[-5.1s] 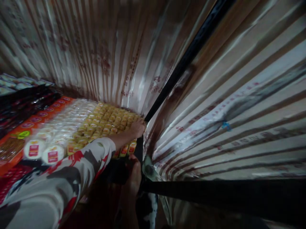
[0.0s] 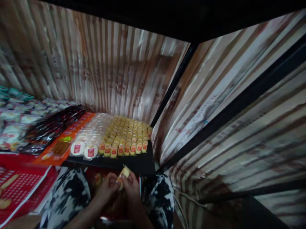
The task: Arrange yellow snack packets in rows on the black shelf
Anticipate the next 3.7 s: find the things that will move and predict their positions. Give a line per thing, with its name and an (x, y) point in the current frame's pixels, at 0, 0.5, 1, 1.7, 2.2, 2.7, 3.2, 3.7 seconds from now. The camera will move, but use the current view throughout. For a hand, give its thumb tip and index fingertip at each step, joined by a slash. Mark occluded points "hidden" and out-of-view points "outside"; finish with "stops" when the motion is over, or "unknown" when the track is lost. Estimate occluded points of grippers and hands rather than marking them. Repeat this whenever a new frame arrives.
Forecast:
yellow snack packet with red label: (123, 176) (128, 156) (128, 158) (129, 159) (138, 145) (152, 131) (153, 133) (152, 130)
left hand: (123, 180)/(118, 180) (127, 163)/(123, 162) (128, 155)/(127, 153) (129, 159)/(127, 154) (139, 143)/(137, 138) (152, 130)/(153, 126) (153, 135)/(156, 133) (152, 134)/(153, 135)
right hand: (124, 173)/(125, 170) (129, 161)/(129, 156) (132, 160)/(134, 154) (132, 159)/(132, 153) (143, 151)/(143, 146) (151, 145)/(151, 141) (151, 146)/(150, 144) (153, 142)/(151, 140)

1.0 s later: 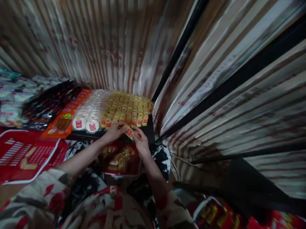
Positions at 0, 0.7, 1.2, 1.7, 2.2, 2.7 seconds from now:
yellow snack packet with red label: (129, 132) (130, 132) (138, 120) (153, 106) (154, 109) (153, 106)
left hand: (128, 129)/(127, 127) (129, 132)/(128, 128) (138, 117)/(136, 112) (153, 104)/(154, 101) (154, 110)/(157, 108) (153, 110)/(154, 110)
right hand: (132, 133)/(134, 128) (132, 131)/(132, 127) (143, 125)/(143, 120) (151, 118)/(152, 115) (152, 121)/(151, 119) (154, 117)/(152, 115)

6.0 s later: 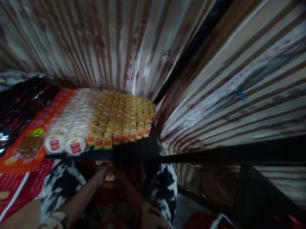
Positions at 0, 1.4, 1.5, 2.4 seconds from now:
yellow snack packet with red label: (109, 176) (137, 157) (142, 148) (157, 116)
left hand: (114, 162)/(112, 165) (139, 156)/(136, 150) (143, 147)/(141, 141) (157, 118)/(157, 115)

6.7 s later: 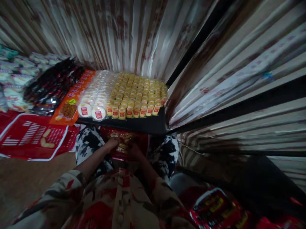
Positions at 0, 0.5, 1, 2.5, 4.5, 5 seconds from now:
yellow snack packet with red label: hidden (131, 138) (145, 123) (165, 100) (164, 103) (164, 103)
left hand: (121, 142)/(122, 143) (130, 137)/(130, 134) (144, 121)/(146, 114) (167, 100)/(167, 101) (137, 145)/(136, 143) unknown
right hand: (125, 149)/(124, 147) (136, 137)/(133, 140) (151, 126)/(147, 124) (164, 109)/(163, 106) (133, 145)/(129, 142) (131, 144)/(129, 139)

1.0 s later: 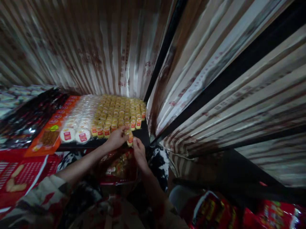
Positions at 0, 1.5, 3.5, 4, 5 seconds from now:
yellow snack packet with red label: (129, 137) (145, 114) (145, 117) (145, 117) hidden
yellow snack packet with red label: hidden hidden hidden (115, 159) (140, 126)
left hand: (127, 136)/(128, 129) (146, 115)/(146, 115) (126, 163)/(125, 161) unknown
right hand: (134, 139)/(131, 138) (145, 122)/(144, 120) (122, 163)/(118, 161) (118, 162)/(116, 157) (136, 140)/(143, 130)

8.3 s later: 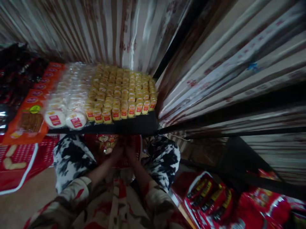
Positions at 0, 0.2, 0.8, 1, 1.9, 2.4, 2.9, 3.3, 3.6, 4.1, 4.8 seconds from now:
yellow snack packet with red label: hidden hidden (127, 149) (130, 151) (131, 150) (141, 122) (154, 111) (157, 108) (157, 106) (156, 106) (154, 110)
left hand: (123, 146)/(126, 143) (122, 151)/(126, 148) (124, 152)/(122, 143) (129, 158)/(128, 153) (132, 147)/(132, 142) (139, 122)/(139, 115) (153, 111)/(154, 107) (155, 108)/(156, 105) (155, 109)/(156, 105) (153, 107)/(155, 104) (118, 156)/(122, 154)

